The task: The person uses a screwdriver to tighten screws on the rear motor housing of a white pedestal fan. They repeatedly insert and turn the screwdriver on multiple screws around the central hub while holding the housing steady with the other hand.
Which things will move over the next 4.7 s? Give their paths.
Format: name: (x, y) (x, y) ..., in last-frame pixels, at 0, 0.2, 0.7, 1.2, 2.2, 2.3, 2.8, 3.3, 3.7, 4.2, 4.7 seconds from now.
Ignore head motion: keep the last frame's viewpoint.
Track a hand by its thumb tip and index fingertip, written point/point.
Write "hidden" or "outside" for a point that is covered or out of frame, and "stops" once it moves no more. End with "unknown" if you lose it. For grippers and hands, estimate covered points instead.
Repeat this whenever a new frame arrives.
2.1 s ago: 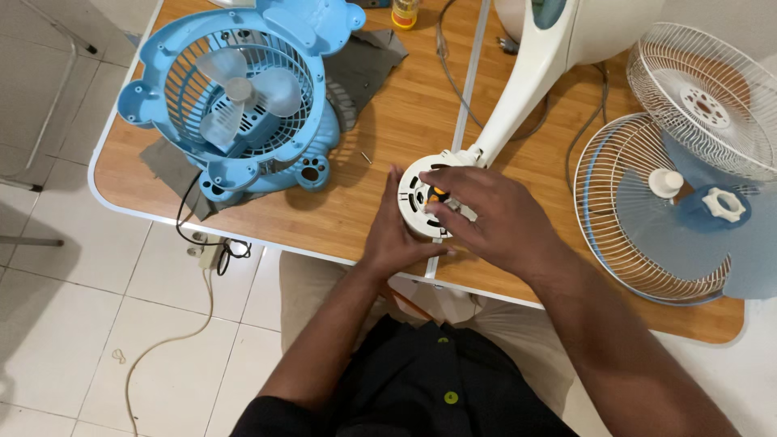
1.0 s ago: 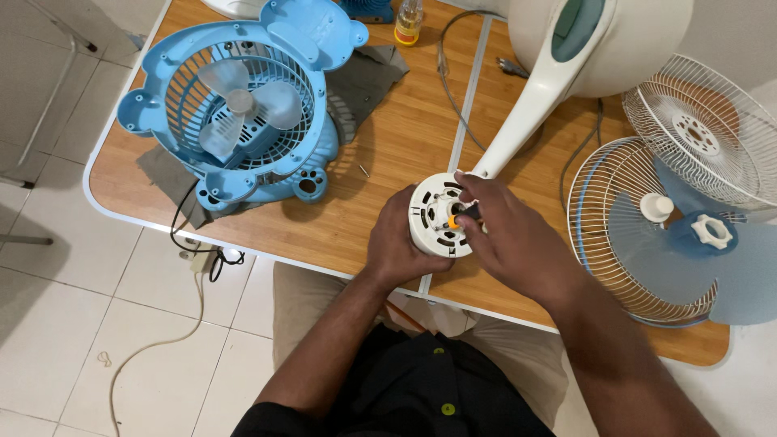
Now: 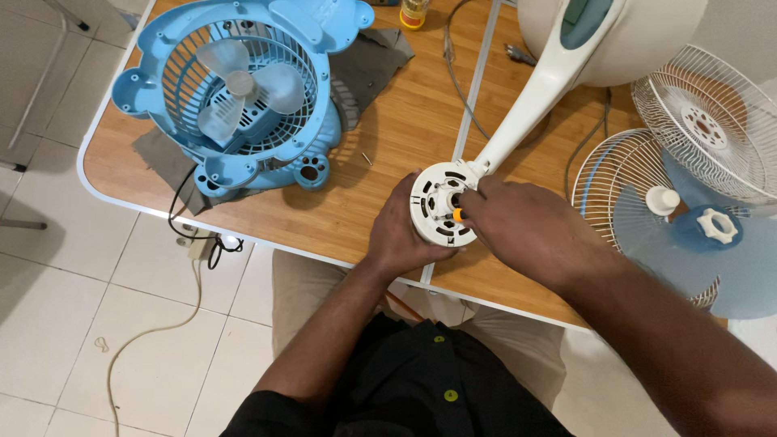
black and orange screwdriver: (459, 215) (458, 217) (457, 222) (457, 219) (457, 218) (455, 218) (457, 209) (460, 200) (453, 199) (447, 200) (459, 202)
left hand: (462, 249)/(439, 177) (460, 246)/(441, 183) (459, 246)/(437, 182) (459, 246)/(438, 184) (460, 243)/(436, 177) (459, 242)/(440, 181) (455, 246)/(425, 173) (460, 253)/(424, 168) (458, 249)/(425, 169) (458, 243)/(424, 172) (464, 245)/(429, 177)
right hand: (471, 225)/(480, 212) (472, 225)/(462, 212) (472, 221)/(466, 212) (472, 229)/(479, 218) (470, 224)/(470, 209) (472, 232)/(484, 222) (464, 224)/(453, 208) (439, 217)/(453, 193) (453, 209)/(457, 178) (454, 213)/(458, 181) (456, 209)/(463, 177)

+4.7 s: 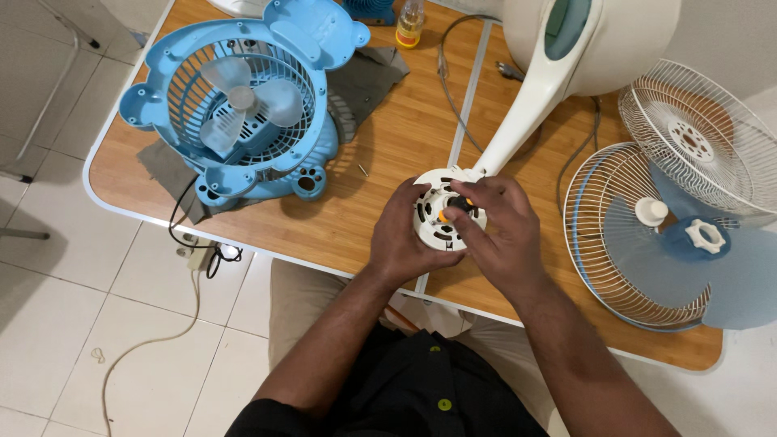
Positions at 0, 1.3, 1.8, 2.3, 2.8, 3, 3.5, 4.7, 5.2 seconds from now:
right hand: (451, 215)/(457, 185) (451, 216)/(461, 180) (460, 208)/(458, 181) (463, 206)/(466, 172) (468, 210)/(461, 177) (461, 208)/(463, 180) (464, 206)/(465, 177) (455, 210)/(463, 180) (460, 209)/(457, 182)

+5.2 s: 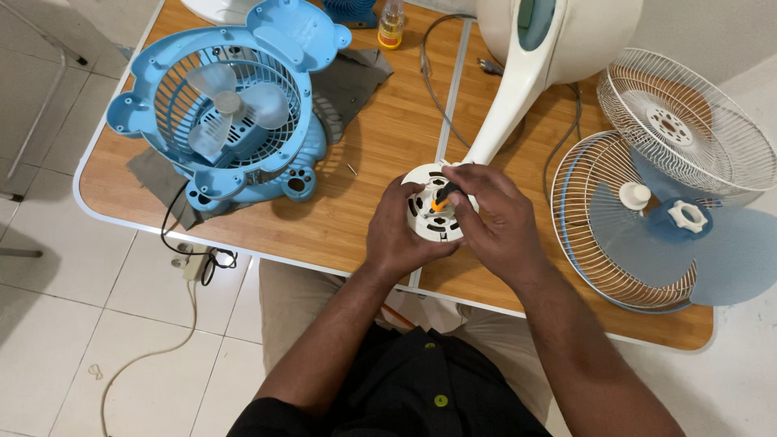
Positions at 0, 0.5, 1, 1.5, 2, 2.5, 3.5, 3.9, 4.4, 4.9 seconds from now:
black and orange screwdriver: (444, 198) (446, 195) (444, 200) (443, 200) (451, 197) (448, 210) (442, 213) (439, 214) (435, 216) (446, 217)
white pedestal fan body with motor housing: (521, 83) (523, 83) (525, 80) (525, 78) (524, 77) (527, 78) (525, 75) (518, 78) (521, 78) (539, 89)
left hand: (458, 241)/(418, 184) (457, 243)/(421, 186) (452, 247)/(420, 191) (451, 243)/(417, 189) (456, 245)/(416, 189) (455, 262)/(409, 183) (459, 255)/(413, 184) (439, 232)/(436, 211) (429, 229)/(433, 211) (436, 225)/(436, 216)
right hand: (451, 201)/(447, 174) (454, 201)/(448, 169) (443, 208)/(441, 181) (449, 203)/(441, 176) (454, 204)/(445, 162) (445, 210)/(450, 181) (470, 227)/(455, 209) (440, 232)/(430, 204) (443, 224)/(428, 208) (456, 223)/(434, 210)

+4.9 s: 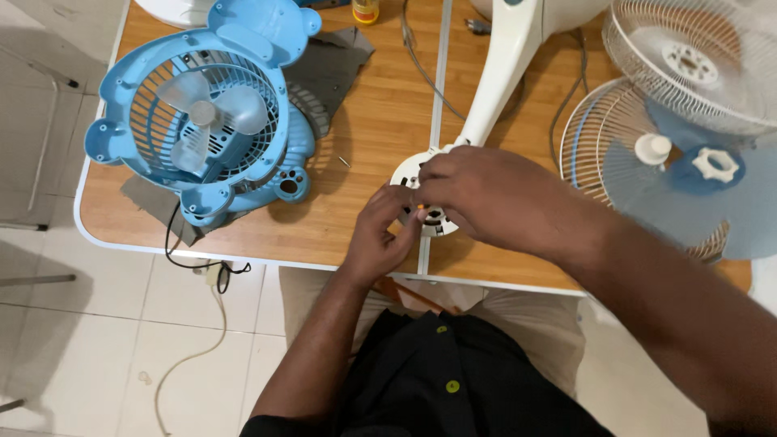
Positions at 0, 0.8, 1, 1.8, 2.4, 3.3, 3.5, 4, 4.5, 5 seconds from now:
black and orange screwdriver: (421, 209) hidden hidden hidden (419, 202) (516, 171) (519, 200) (505, 216) stops
white pedestal fan body with motor housing: (507, 51) (537, 67) (537, 67) (537, 67) (537, 67) (504, 51) (500, 54) (494, 46) (503, 38) (504, 36)
left hand: (422, 211)/(422, 202) (428, 215)/(424, 204) (429, 212)/(430, 200) (425, 215)/(426, 194) (422, 212)/(424, 200) (447, 250)/(360, 174) (439, 246)/(396, 175) (427, 229)/(384, 171) (434, 242)/(387, 163) (430, 245)/(385, 176)
right hand: (433, 214)/(408, 202) (436, 218)/(432, 201) (434, 212)/(418, 194) (431, 214)/(428, 198) (438, 213)/(420, 196) (527, 192)/(540, 167) (518, 217)/(531, 211) (502, 239)/(514, 224) (448, 232)/(474, 158) (410, 263)/(433, 168)

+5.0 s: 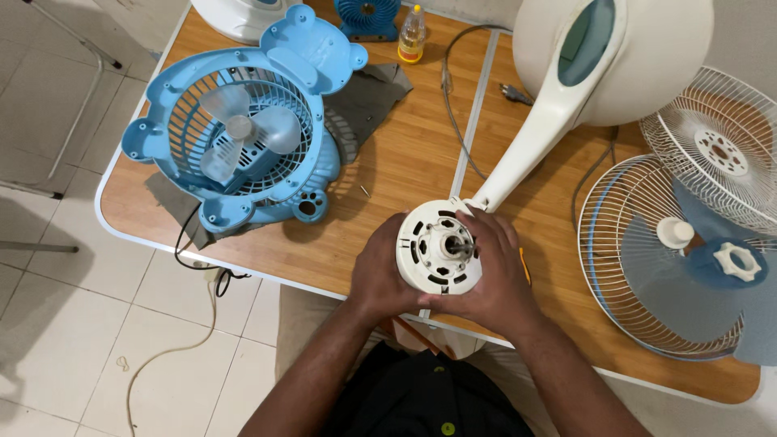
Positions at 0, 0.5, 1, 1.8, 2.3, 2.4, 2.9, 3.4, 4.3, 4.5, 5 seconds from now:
white pedestal fan body with motor housing: (555, 113) (539, 114) (534, 115) (531, 117) (526, 122) (526, 123) (517, 129) (515, 132) (512, 128) (518, 128) (524, 122)
left hand: (445, 289)/(410, 213) (429, 301)/(413, 226) (430, 297)/(408, 226) (429, 299)/(402, 220) (431, 288)/(401, 216) (431, 287)/(397, 216) (431, 290)/(395, 220) (431, 284)/(395, 216) (441, 285)/(400, 217) (439, 286)/(401, 213) (445, 292)/(410, 214)
right hand: (423, 305)/(460, 215) (455, 274)/(449, 255) (452, 270)/(445, 257) (449, 262)/(441, 251) (424, 239)/(423, 231) (419, 235)/(420, 229) (414, 234)/(415, 227) (414, 223)/(415, 216) (426, 226)/(430, 219) (431, 229)/(431, 220) (434, 223)/(437, 216)

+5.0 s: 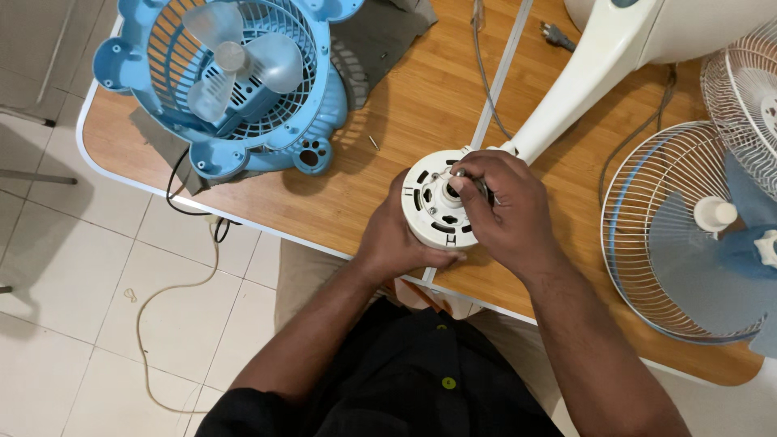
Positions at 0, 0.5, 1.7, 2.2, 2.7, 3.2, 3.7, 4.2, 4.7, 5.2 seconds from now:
white pedestal fan body with motor housing: (595, 58) (599, 57) (610, 54) (611, 53) (611, 52) (615, 45) (615, 25) (621, 31) (612, 44) (611, 40)
left hand: (460, 261)/(425, 168) (458, 251)/(417, 165) (438, 216)/(432, 209) (433, 224)/(430, 214) (434, 217)/(423, 198) (373, 128)/(365, 136) (367, 68)/(365, 73) (403, 133)/(393, 110) (471, 261)/(456, 176) (468, 265)/(452, 173)
right hand: (455, 182)/(460, 175) (450, 192)/(453, 182) (460, 198)/(462, 189) (458, 202)/(463, 193) (463, 202)/(464, 191) (464, 200)/(465, 192) (478, 205)/(478, 193) (475, 213)/(477, 196) (484, 212)/(480, 200) (493, 221)/(488, 208)

